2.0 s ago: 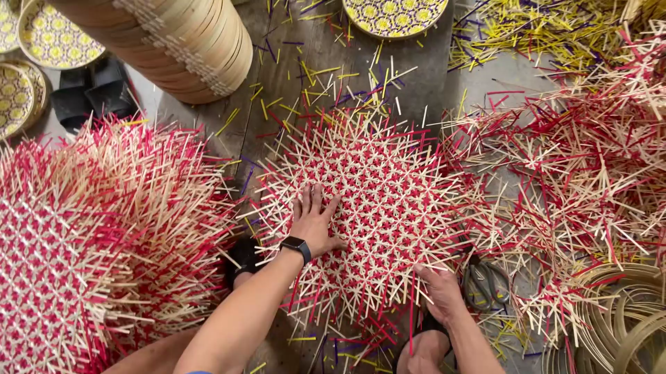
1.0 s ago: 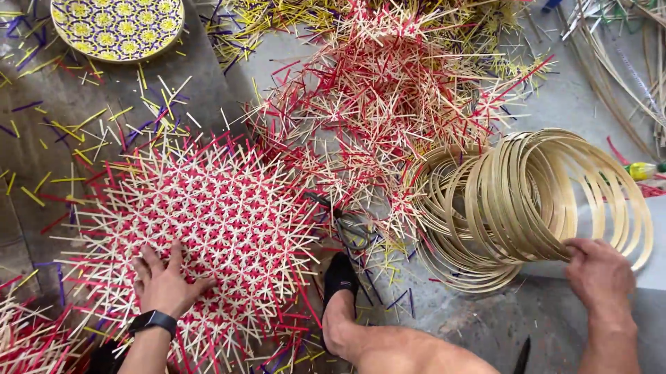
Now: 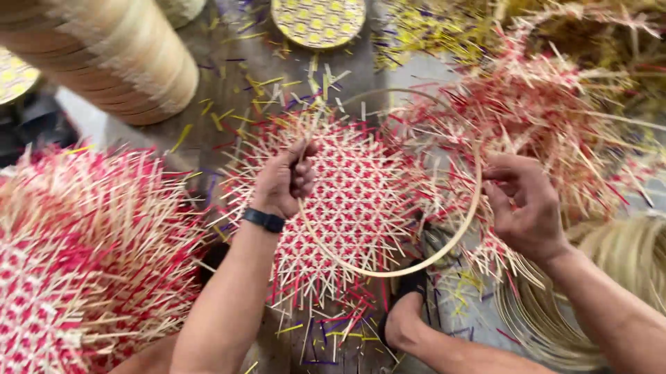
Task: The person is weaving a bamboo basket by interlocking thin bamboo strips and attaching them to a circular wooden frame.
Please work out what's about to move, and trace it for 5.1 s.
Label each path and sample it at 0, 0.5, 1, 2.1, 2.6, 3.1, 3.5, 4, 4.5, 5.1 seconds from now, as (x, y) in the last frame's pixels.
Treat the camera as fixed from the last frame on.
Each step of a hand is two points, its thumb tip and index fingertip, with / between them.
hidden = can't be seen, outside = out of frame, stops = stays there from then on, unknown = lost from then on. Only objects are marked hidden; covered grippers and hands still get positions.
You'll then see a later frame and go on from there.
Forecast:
thin bamboo hoop: (389, 183) (363, 200) (354, 185) (341, 168) (318, 204) (315, 201) (315, 203) (318, 205) (318, 208) (326, 198)
left hand: (300, 140)/(315, 153) (276, 152)/(282, 168) (262, 149)/(269, 166) (252, 182)/(265, 200) (259, 205)/(252, 202) (258, 209)/(253, 206) (257, 209)/(250, 205) (261, 213)/(255, 211) (260, 217)/(255, 214) (309, 149)/(312, 148)
right hand: (482, 195)/(479, 170) (438, 166)/(421, 158) (451, 163)/(444, 191) (419, 185)/(412, 195) (373, 200)/(375, 188) (370, 200)/(375, 195) (369, 198)/(374, 196) (370, 199)/(377, 196) (371, 202)/(376, 200) (290, 261)/(292, 224)

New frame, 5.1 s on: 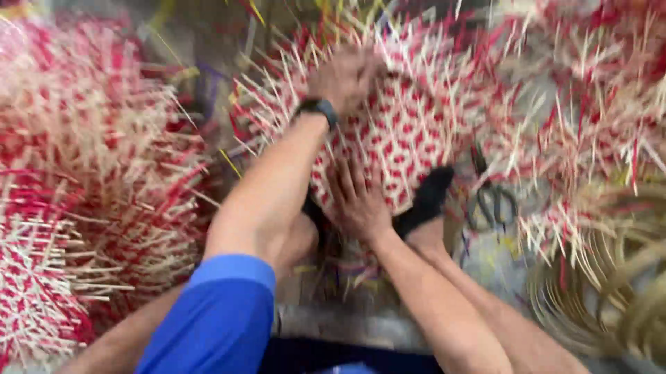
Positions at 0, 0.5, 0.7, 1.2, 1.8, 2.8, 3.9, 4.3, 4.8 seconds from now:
red and cream woven bamboo mat: (380, 140) (367, 142) (365, 148) (365, 156) (365, 153) (359, 156) (345, 155) (378, 149) (397, 112)
thin bamboo hoop: (383, 143) (367, 150) (364, 160) (361, 165) (360, 162) (355, 163) (344, 146) (371, 142) (372, 106)
left hand: (373, 67)/(376, 63) (373, 75)/(373, 69) (371, 81)/(363, 81) (370, 84)/(355, 99) (381, 81)/(354, 98) (361, 76)/(339, 99) (276, 120)/(267, 119) (294, 117)/(286, 121) (231, 95)/(260, 95)
right hand: (326, 213)/(334, 172) (353, 158)/(359, 137) (391, 91)/(391, 76) (410, 106)/(426, 110) (409, 93)/(424, 107) (406, 90)/(400, 124) (540, 173)/(555, 184) (465, 203)/(464, 197) (469, 151)/(467, 141)

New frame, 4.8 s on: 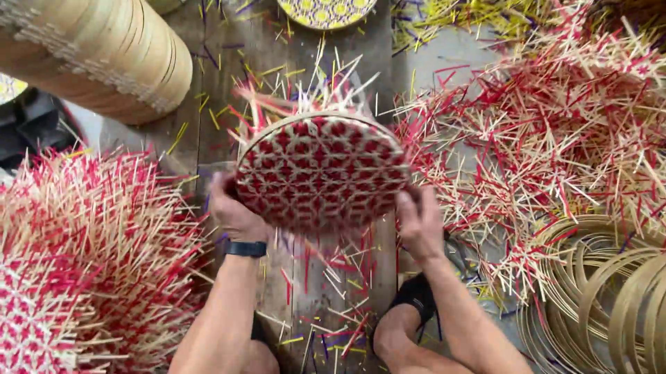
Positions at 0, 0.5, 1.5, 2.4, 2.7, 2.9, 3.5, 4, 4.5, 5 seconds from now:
red and cream woven bamboo mat: (321, 171) (335, 214) (321, 212) (320, 214) (324, 213) (326, 214) (328, 213) (332, 224) (333, 232) (335, 228)
thin bamboo hoop: (321, 171) (338, 218) (323, 212) (323, 213) (327, 213) (330, 214) (331, 213) (335, 225) stops
round wooden mold with two cleats: hidden (337, 218) (323, 211) (323, 212) (327, 213) (330, 213) (331, 212) (335, 224) (335, 233) (336, 229)
large metal scissors: (440, 236) (440, 236) (435, 223) (424, 229) (430, 267) (400, 233) (396, 209) (399, 212) (408, 222) (407, 223)
left hand: (212, 177)/(234, 175) (248, 218)/(251, 215) (351, 222)/(300, 184) (350, 219)/(295, 188) (357, 213)/(295, 190) (359, 212)/(297, 193) (359, 217)/(298, 194) (359, 236)/(309, 191) (348, 259)/(326, 194) (349, 267)/(330, 196)
right hand: (403, 196)/(406, 189) (419, 209)/(405, 207) (409, 241)/(415, 242) (408, 245)/(415, 255) (425, 271)/(444, 260) (397, 244)/(421, 234) (407, 216)/(419, 207) (414, 218)/(421, 205) (417, 227)/(426, 212) (415, 231)/(422, 219)

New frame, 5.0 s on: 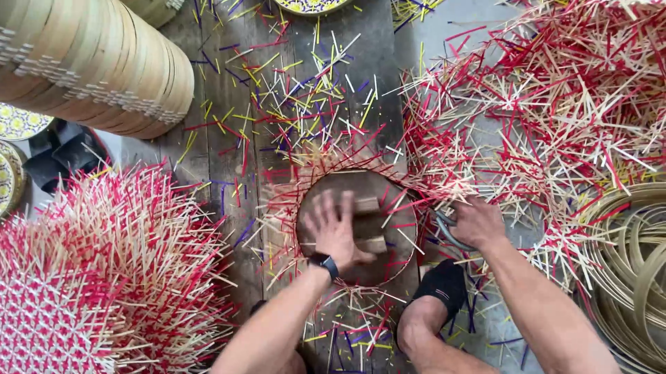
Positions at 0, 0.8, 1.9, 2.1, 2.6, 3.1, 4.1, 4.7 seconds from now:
red and cream woven bamboo mat: (356, 226) (357, 229) (352, 229) (356, 232) (353, 232) (351, 233) (347, 235) (343, 233)
thin bamboo hoop: (357, 228) (359, 230) (352, 230) (357, 233) (355, 233) (351, 234) (347, 235) (343, 233)
round wooden mold with two cleats: (357, 228) (359, 230) (352, 230) (357, 233) (355, 233) (351, 234) (347, 235) (343, 233)
large metal scissors: (439, 214) (420, 201) (427, 212) (414, 205) (413, 209) (424, 207) (421, 202) (412, 204)
bunch of red and cream bamboo offcuts: hidden hidden hidden hidden hidden hidden (490, 197) (476, 183)
left hand: (374, 266)/(348, 193) (382, 263)/(344, 198) (388, 250)/(346, 196) (390, 254)/(351, 198) (380, 265)/(362, 201) (368, 270)/(366, 208) (347, 264)/(376, 239) (358, 208)/(308, 203)
right hand: (448, 223)/(456, 209) (435, 211)/(437, 196) (440, 223)/(448, 198) (428, 213)/(434, 196) (440, 210)/(443, 197) (459, 215)/(460, 203) (427, 207)/(434, 200) (416, 213)/(437, 183)

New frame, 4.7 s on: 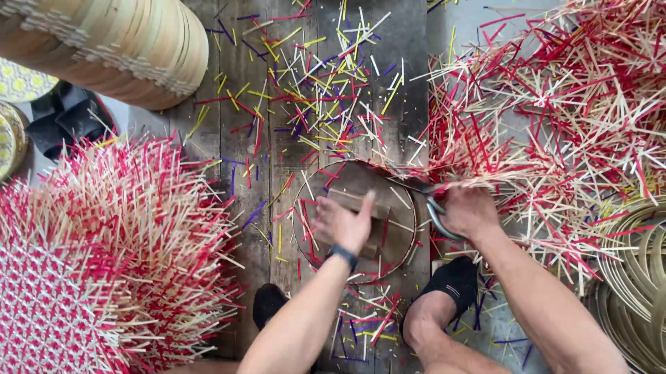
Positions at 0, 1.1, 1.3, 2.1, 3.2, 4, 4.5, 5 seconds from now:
red and cream woven bamboo mat: (356, 221) (359, 224) (357, 224) (357, 230) (358, 236) hidden hidden hidden
thin bamboo hoop: (356, 221) (359, 224) (357, 224) (357, 230) (358, 236) (378, 237) (370, 226) (368, 228)
round wooden mold with two cleats: (356, 221) (359, 224) (357, 224) (357, 230) (358, 236) (378, 237) (370, 226) (368, 228)
large metal scissors: (429, 197) (422, 194) (423, 195) (559, 300) (557, 176) (517, 217) stops
bunch of red and cream bamboo offcuts: (499, 182) (500, 181) (497, 177) (518, 220) (558, 89) (565, 96) stops
left hand: (375, 197)/(322, 188) (396, 236)/(352, 187) (394, 239)/(352, 187) (394, 247)/(355, 192) (390, 236)/(358, 189) (414, 183)/(404, 178) (318, 195)/(317, 195) (303, 210)/(295, 209)
right hand: (433, 207)/(458, 179) (432, 208)/(448, 188) (437, 204)/(446, 195) (588, 304)/(599, 300) (537, 187)/(548, 185) (435, 236)/(439, 238) (426, 241)/(434, 248) (422, 242)/(435, 251)

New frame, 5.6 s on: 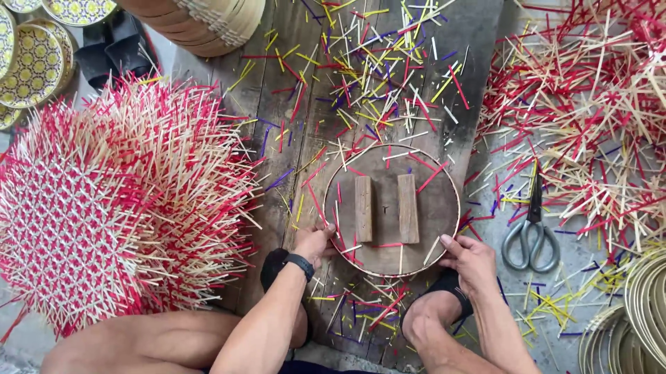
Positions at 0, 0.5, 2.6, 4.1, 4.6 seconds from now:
thin bamboo hoop: (391, 210) (396, 192) outside outside outside
round wooden mold with two cleats: (391, 210) (393, 194) (458, 255) hidden hidden
left hand: (332, 225)/(334, 225) (362, 235)/(364, 231) (334, 59)/(335, 67) (157, 199)/(134, 173) (180, 225)/(176, 218)
right hand: (446, 235)/(442, 238) (435, 235)/(430, 233) (453, 274)/(443, 265) unknown

